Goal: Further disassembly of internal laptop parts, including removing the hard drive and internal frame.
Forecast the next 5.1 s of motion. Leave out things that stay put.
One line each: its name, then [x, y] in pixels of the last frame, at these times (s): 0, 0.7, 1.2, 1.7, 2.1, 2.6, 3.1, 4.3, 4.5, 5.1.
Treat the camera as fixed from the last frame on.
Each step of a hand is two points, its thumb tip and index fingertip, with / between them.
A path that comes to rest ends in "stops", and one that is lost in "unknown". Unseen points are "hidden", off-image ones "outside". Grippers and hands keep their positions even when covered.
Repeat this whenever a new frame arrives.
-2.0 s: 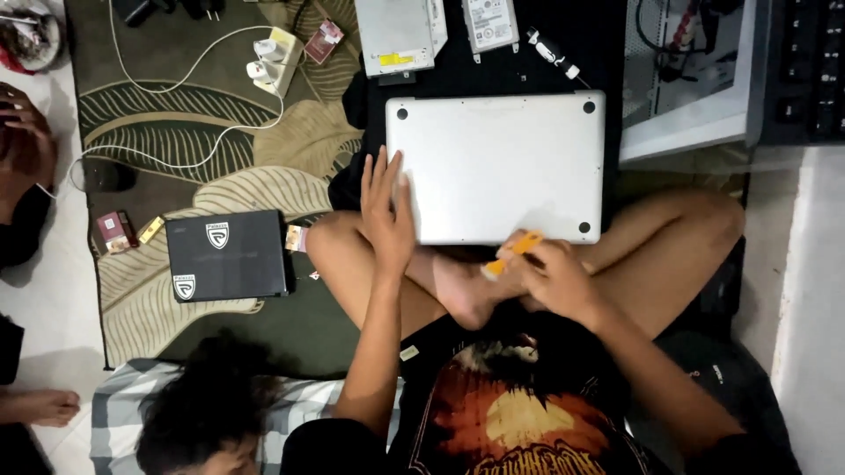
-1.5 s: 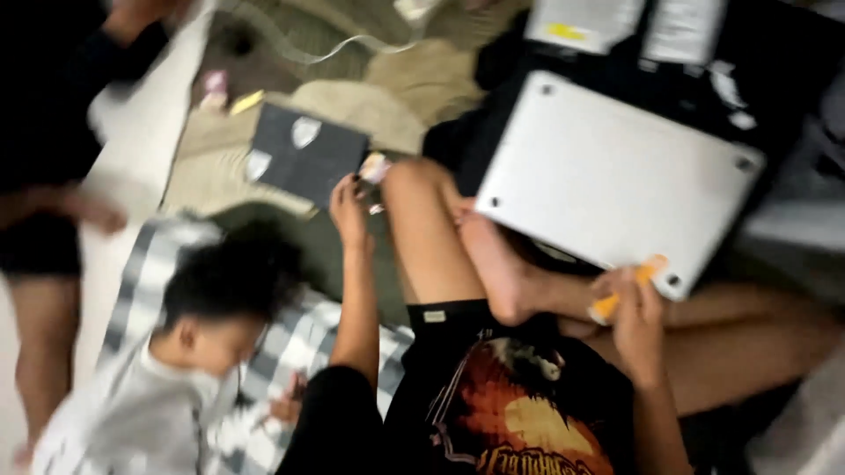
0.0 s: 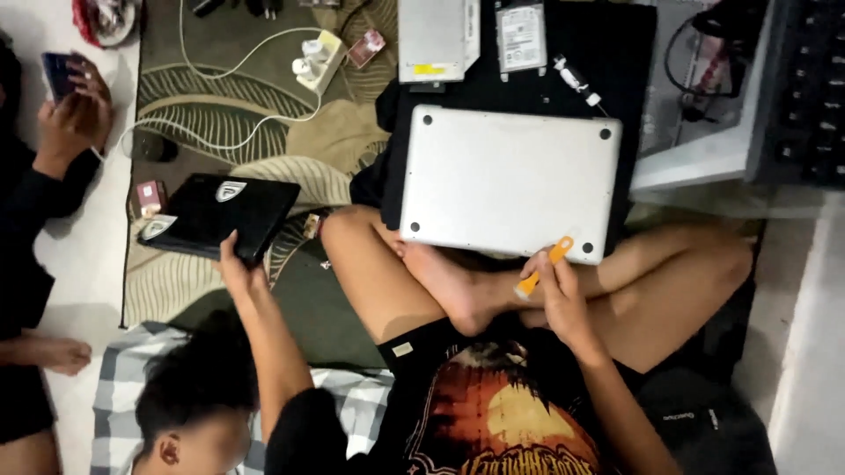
black laptop: [219, 218] [475, 208] [537, 210] [512, 216] [514, 262] [535, 216] [520, 207] [523, 179] [522, 179] [525, 172]
laptop bottom cover, black with silver lining: hidden [467, 195] [539, 194] [529, 207] [535, 266] [540, 229] [519, 220] [522, 193] [521, 192] [524, 183]
orange-handled brush: [544, 268] [613, 224] [632, 239] [648, 252] [616, 255] [582, 296] [575, 300] [638, 223] [643, 205] [651, 32]
left hand: [228, 226]/[227, 233] [389, 288]/[421, 253] [415, 249]/[399, 195] [459, 246]/[443, 224] [445, 247]/[438, 236] [472, 276]/[452, 240] [444, 220]/[433, 202] [455, 194]/[425, 160] [459, 188]/[433, 145] [460, 185]/[435, 147]
right hand: [543, 251]/[526, 274] [633, 222]/[588, 222] [620, 246]/[609, 215] [667, 271]/[619, 250] [572, 279]/[610, 272] [562, 270]/[581, 280] [544, 296]/[549, 286] [583, 223]/[624, 193] [585, 212]/[628, 183] [636, 30]/[638, 22]

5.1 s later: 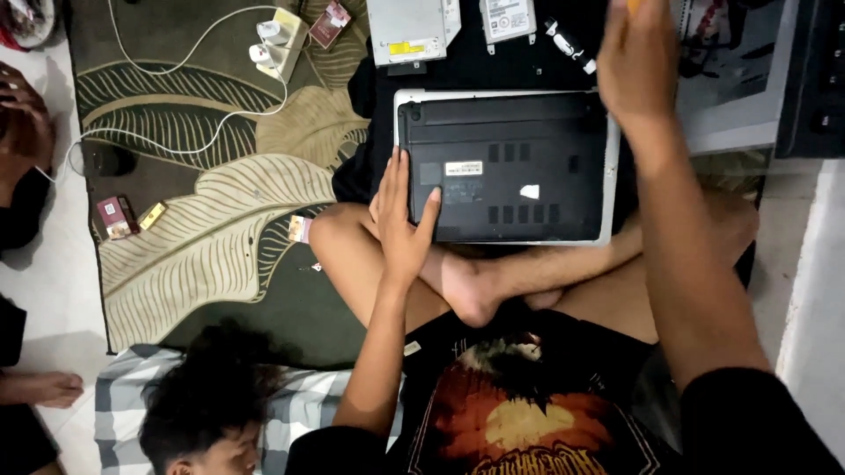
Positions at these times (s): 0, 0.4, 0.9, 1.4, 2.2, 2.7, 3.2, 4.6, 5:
orange-handled brush: [634, 7] [568, 5] hidden hidden hidden hidden [603, 4] stops
black and white screwdriver: [569, 46] [569, 46] [578, 40] [561, 213] [515, 249] [517, 256] [513, 245] [517, 250] [519, 237]
left hand: [437, 194]/[405, 155] [436, 192]/[404, 153] [420, 195]/[406, 158] [430, 188]/[410, 154] [433, 178]/[413, 144] [433, 178]/[414, 143] [433, 172]/[415, 135] [436, 165]/[418, 126] [431, 158]/[412, 115]
right hand: [618, 6]/outside [581, 25]/[591, 13] [579, 49]/[587, 37] [536, 231]/[607, 180] [499, 254]/[521, 246] [500, 256]/[514, 247] [507, 247]/[511, 240] [496, 257]/[511, 251] [497, 244]/[519, 234]

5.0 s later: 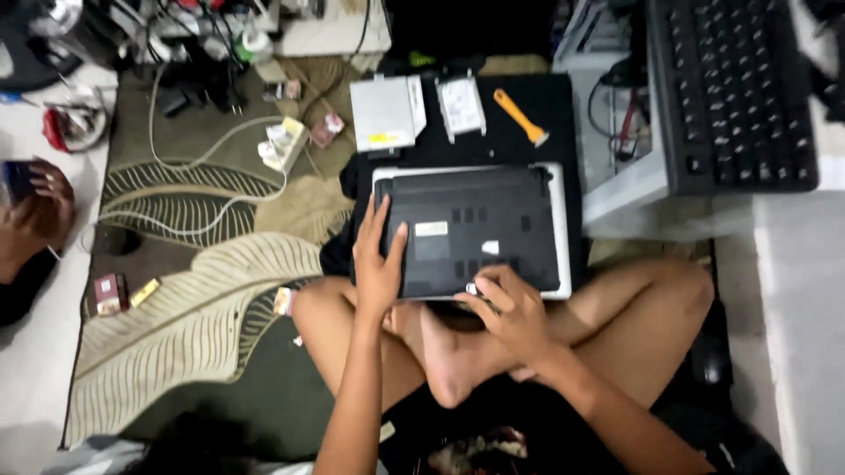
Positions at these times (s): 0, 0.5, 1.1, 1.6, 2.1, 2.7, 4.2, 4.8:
black and white screwdriver: [475, 288] [471, 286] [470, 290] [469, 287] [474, 288] [472, 284] [512, 235] [517, 229]
tiny screw: hidden hidden hidden hidden hidden hidden [460, 266] [456, 142]
left hand: [403, 228]/[388, 195] [402, 229]/[387, 197] [403, 228]/[388, 196] [402, 227]/[388, 195] [404, 227]/[388, 195] [402, 233]/[394, 207] [462, 269]/[457, 264] [453, 147]/[451, 144]
right hand: [459, 298]/[473, 282] [457, 302]/[462, 281] [462, 297]/[464, 275] [460, 297]/[461, 271] [462, 296]/[467, 271] [466, 299]/[468, 272] [494, 251]/[550, 208] [498, 247]/[547, 202]

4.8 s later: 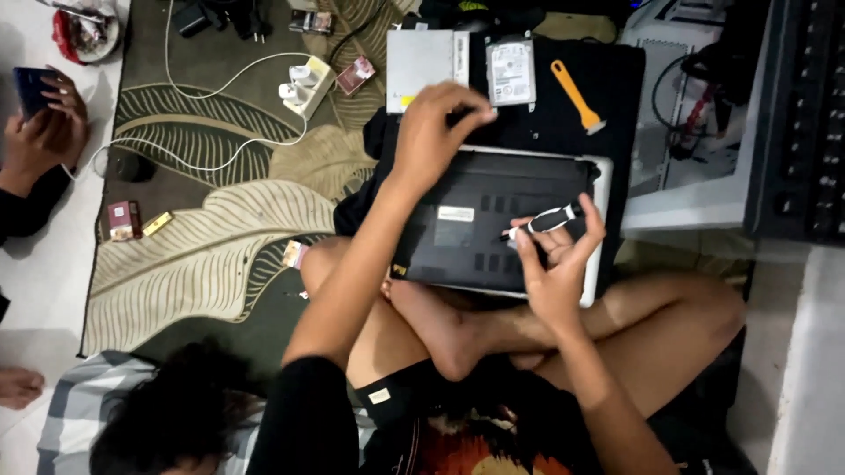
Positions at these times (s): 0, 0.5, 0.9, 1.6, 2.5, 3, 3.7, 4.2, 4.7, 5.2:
black and white screwdriver: [547, 222] [544, 219] [548, 221] [546, 221] [544, 222] [543, 222] [594, 62] [575, 73] [589, 108] [589, 108]
left hand: [491, 119]/[490, 115] [511, 69]/[513, 66] [477, 144]/[481, 131] [469, 164]/[471, 147] [468, 162]/[470, 146] [469, 164]/[470, 147] [462, 170]/[464, 152] [460, 168]/[463, 156] [459, 167]/[466, 158] [463, 185]/[462, 164]
right hand: [522, 238]/[587, 197] [516, 239]/[572, 199] [523, 234]/[586, 193] [523, 232]/[580, 189] [522, 231]/[580, 187] [517, 233]/[576, 188] [599, 88]/[608, 62] [586, 95]/[594, 71] [513, 214]/[521, 181] [497, 300]/[499, 263]

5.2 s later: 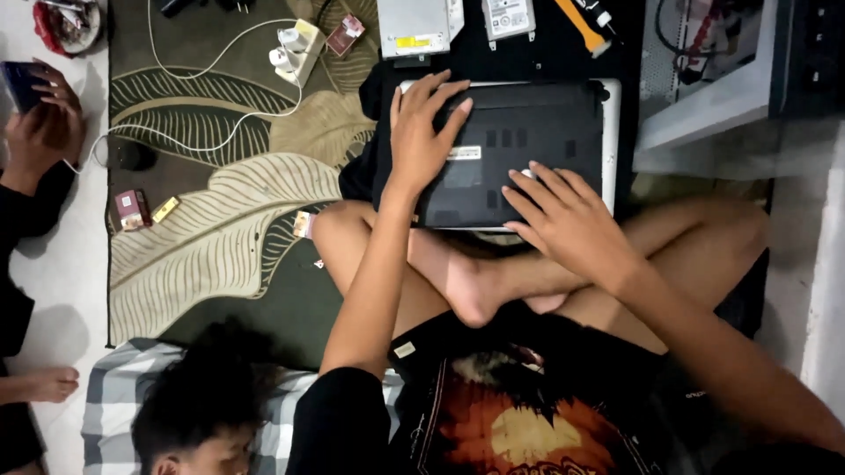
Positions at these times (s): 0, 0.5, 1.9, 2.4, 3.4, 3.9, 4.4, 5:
laptop bottom cover, black with silver lining: [502, 168] [502, 168] [502, 168] [502, 168] [502, 168] [502, 168] [505, 172] [500, 232]
left hand: [468, 107]/[465, 86] [463, 108]/[466, 91] [461, 96]/[471, 83] [463, 99]/[468, 82] [459, 94]/[471, 80] [457, 99]/[468, 88] [441, 94]/[458, 74] [441, 96]/[461, 81]
right hand: [513, 223]/[512, 184] [511, 239]/[485, 219] [508, 223]/[501, 205] [622, 237]/[655, 184] [520, 225]/[503, 203] [513, 228]/[511, 177] [519, 227]/[517, 202] [533, 276]/[526, 255]

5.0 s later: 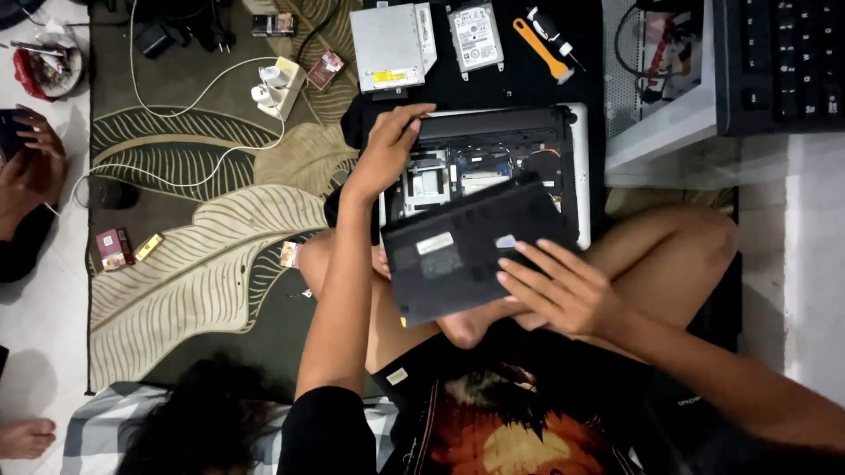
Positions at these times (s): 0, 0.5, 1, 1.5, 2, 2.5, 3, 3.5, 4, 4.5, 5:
laptop bottom cover, black with silver lining: [478, 251] [513, 186] [516, 219] [513, 252] [509, 251] [447, 258] [440, 266] [446, 258] [503, 263] [504, 265] [490, 280]
orange-handled brush: [543, 50] [543, 50] [543, 50] [543, 50] [543, 50] [543, 50] [543, 50] [538, 15] [579, 222] [537, 235] [607, 256]
left hand: [413, 122]/[432, 107] [421, 125]/[428, 108] [420, 262]/[422, 240] [465, 263]/[439, 237] [463, 259]/[441, 237] [395, 268]/[382, 263] [394, 294]/[386, 273] [396, 284]/[396, 266] [480, 291]/[459, 268] [481, 302]/[474, 275] [462, 308]/[444, 289]
right hand: [510, 293]/[501, 273] [572, 236]/[565, 229] [522, 292]/[538, 266] [557, 268]/[584, 239] [557, 262]/[578, 241] [572, 157]/[562, 147] [544, 53]/[565, 35] [552, 57]/[557, 21] [562, 226]/[562, 232] [522, 235]/[520, 238] [602, 247]/[598, 236]

